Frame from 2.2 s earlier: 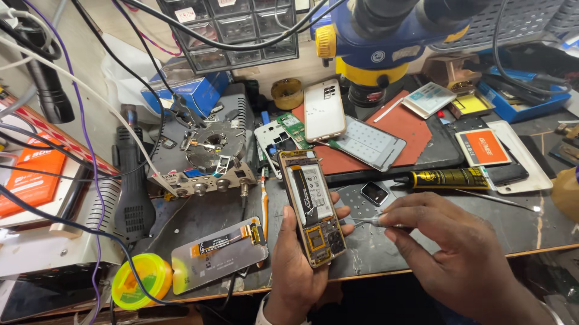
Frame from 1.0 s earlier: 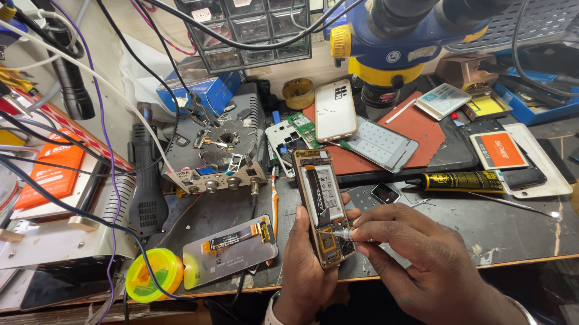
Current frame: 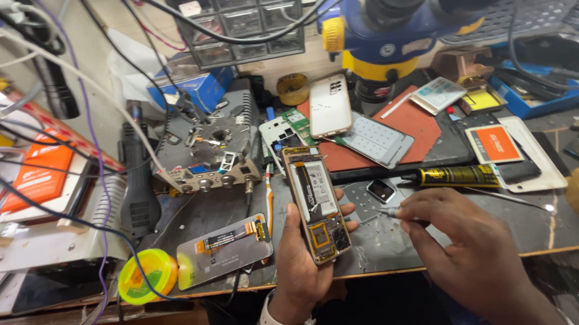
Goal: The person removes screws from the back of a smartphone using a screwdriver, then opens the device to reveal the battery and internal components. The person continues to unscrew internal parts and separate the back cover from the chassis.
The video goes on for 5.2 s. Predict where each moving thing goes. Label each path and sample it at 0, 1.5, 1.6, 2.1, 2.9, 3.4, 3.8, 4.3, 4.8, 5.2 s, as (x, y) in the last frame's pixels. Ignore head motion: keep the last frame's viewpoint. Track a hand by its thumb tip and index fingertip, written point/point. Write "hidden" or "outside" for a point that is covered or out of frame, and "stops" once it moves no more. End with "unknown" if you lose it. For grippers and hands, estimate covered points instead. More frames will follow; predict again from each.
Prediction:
opened smartphone with white battery: (316, 203) (316, 203) (316, 203) (315, 203) (314, 203) (314, 203) (313, 204) (309, 205) (304, 207) (290, 230)
small silver precision screwdriver: (396, 213) (348, 233) (348, 232) (376, 227) (367, 229) (390, 224) (391, 211) (386, 212) (396, 210) (396, 210)
gold phone midframe with yellow tape: (317, 206) (317, 205) (317, 206) (316, 205) (315, 205) (315, 206) (313, 207) (310, 208) (306, 210) (292, 231)
left hand: (286, 207)/(321, 185) (287, 209)/(323, 186) (287, 209)/(324, 188) (282, 206)/(319, 181) (280, 205)/(319, 180) (277, 204)/(319, 179) (280, 206)/(318, 180) (268, 203)/(308, 176) (311, 214)/(308, 179) (314, 240)/(309, 207)
right hand: (409, 226)/(406, 213) (360, 250)/(355, 233) (360, 249)/(356, 232) (380, 240)/(380, 223) (378, 242)/(373, 228) (395, 233)/(387, 217) (395, 221)/(396, 209) (386, 225)/(394, 204) (368, 264)/(376, 236) (354, 250)/(362, 240)

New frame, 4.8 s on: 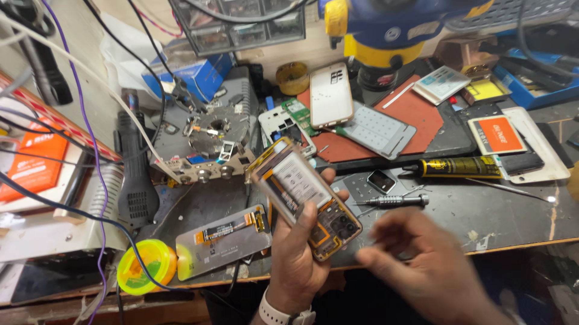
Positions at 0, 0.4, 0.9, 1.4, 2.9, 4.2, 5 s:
opened smartphone with white battery: (304, 198) (290, 220) (289, 259) (295, 255) (340, 228) (381, 231) (392, 235)
gold phone midframe with yellow tape: (306, 200) (291, 221) (290, 258) (297, 254) (340, 228) (381, 231) (392, 235)
left hand: (311, 205)/(308, 170) (314, 231)/(309, 197) (323, 270)/(320, 232) (336, 266)/(333, 233) (377, 248)/(366, 211) (405, 259)/(404, 239) (398, 265)/(399, 246)
right hand: (368, 254)/(376, 227) (354, 241)/(362, 231) (361, 264)/(375, 247) (369, 269)/(384, 253) (374, 231)/(385, 224) (412, 214)/(428, 200) (430, 220)/(445, 191)

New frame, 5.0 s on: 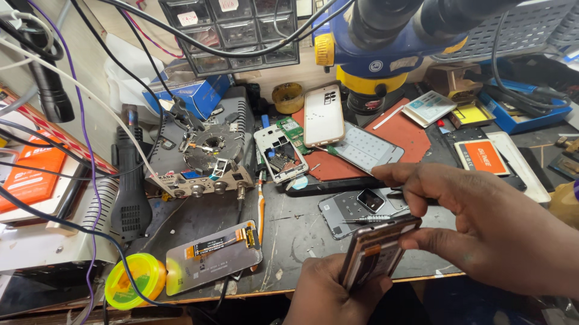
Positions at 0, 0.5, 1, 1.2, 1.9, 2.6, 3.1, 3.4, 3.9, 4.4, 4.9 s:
opened smartphone with white battery: (375, 255) (388, 281) (385, 279) (388, 280) (385, 269) (388, 257) (350, 245) (329, 257) (321, 267) (324, 259) (320, 253)
gold phone midframe with yellow tape: (375, 255) hidden hidden hidden hidden (388, 264) (350, 245) (329, 257) (321, 267) (324, 259) (320, 253)
left hand: (382, 287)/(384, 267) (363, 278)/(375, 249) (347, 263)/(356, 233) (350, 268)/(357, 235) (354, 273)/(357, 229) (353, 282)/(365, 253) (348, 294)/(343, 202) (325, 256)/(327, 215) (232, 301)/(325, 229) (334, 265)/(338, 224) (328, 252)/(331, 221)
right hand: (411, 242)/(424, 215) (445, 265)/(473, 258) (415, 283)/(455, 254) (418, 290)/(457, 259) (402, 268)/(443, 253) (403, 276)/(448, 252) (421, 210)/(424, 206) (392, 235)/(394, 232) (381, 256)/(394, 244) (387, 259)/(406, 246) (374, 266)/(393, 250)

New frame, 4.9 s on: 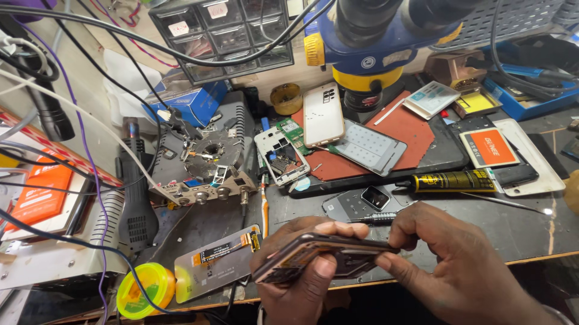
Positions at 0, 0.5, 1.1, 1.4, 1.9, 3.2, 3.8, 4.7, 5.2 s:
opened smartphone with white battery: (324, 257) (323, 260) (324, 264) (324, 266) (330, 288) (330, 236) (341, 247) (332, 244) (337, 228)
gold phone midframe with yellow tape: (324, 257) (324, 259) (326, 263) (326, 264) hidden (335, 233) (355, 236) (400, 142) (402, 142)
left hand: (329, 258)/(332, 225) (326, 262)/(332, 230) (339, 275)/(341, 232) (340, 278)/(342, 235) (374, 288)/(357, 253) (273, 213)/(320, 191) (284, 225)/(345, 215) (284, 212)/(350, 210) (302, 205)/(342, 199)
right hand: (381, 267)/(400, 250) (372, 270)/(399, 253) (359, 268)/(391, 255) (362, 265)/(385, 255) (372, 294)/(384, 266) (360, 292)/(365, 253) (362, 285)/(388, 231) (406, 179)/(422, 144) unknown

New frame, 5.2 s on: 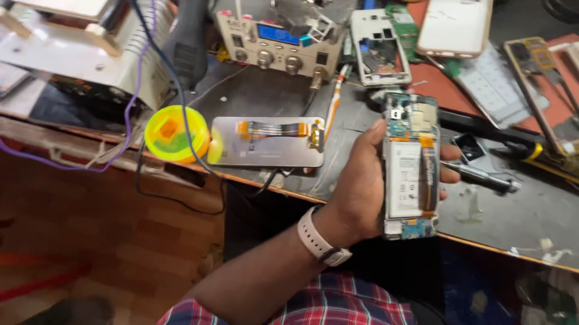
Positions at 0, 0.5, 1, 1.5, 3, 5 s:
opened smartphone with white battery: (411, 166) (409, 173) (407, 186) (405, 187) (400, 187) hidden
left hand: (379, 124)/(438, 137) (381, 129)/(447, 149) (388, 149)/(437, 169) (384, 150)/(431, 170) (376, 149)/(428, 169) outside

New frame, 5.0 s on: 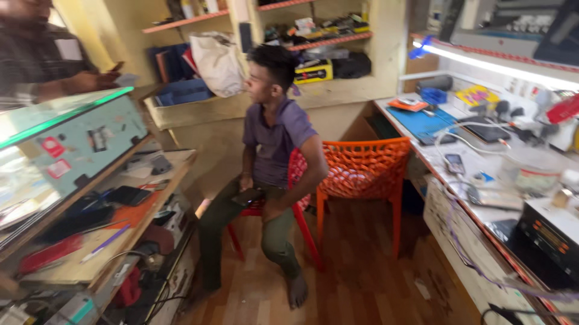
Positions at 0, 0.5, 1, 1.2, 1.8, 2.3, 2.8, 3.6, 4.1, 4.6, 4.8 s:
left hand: (270, 187)/(267, 182) (252, 192)/(244, 189) unknown

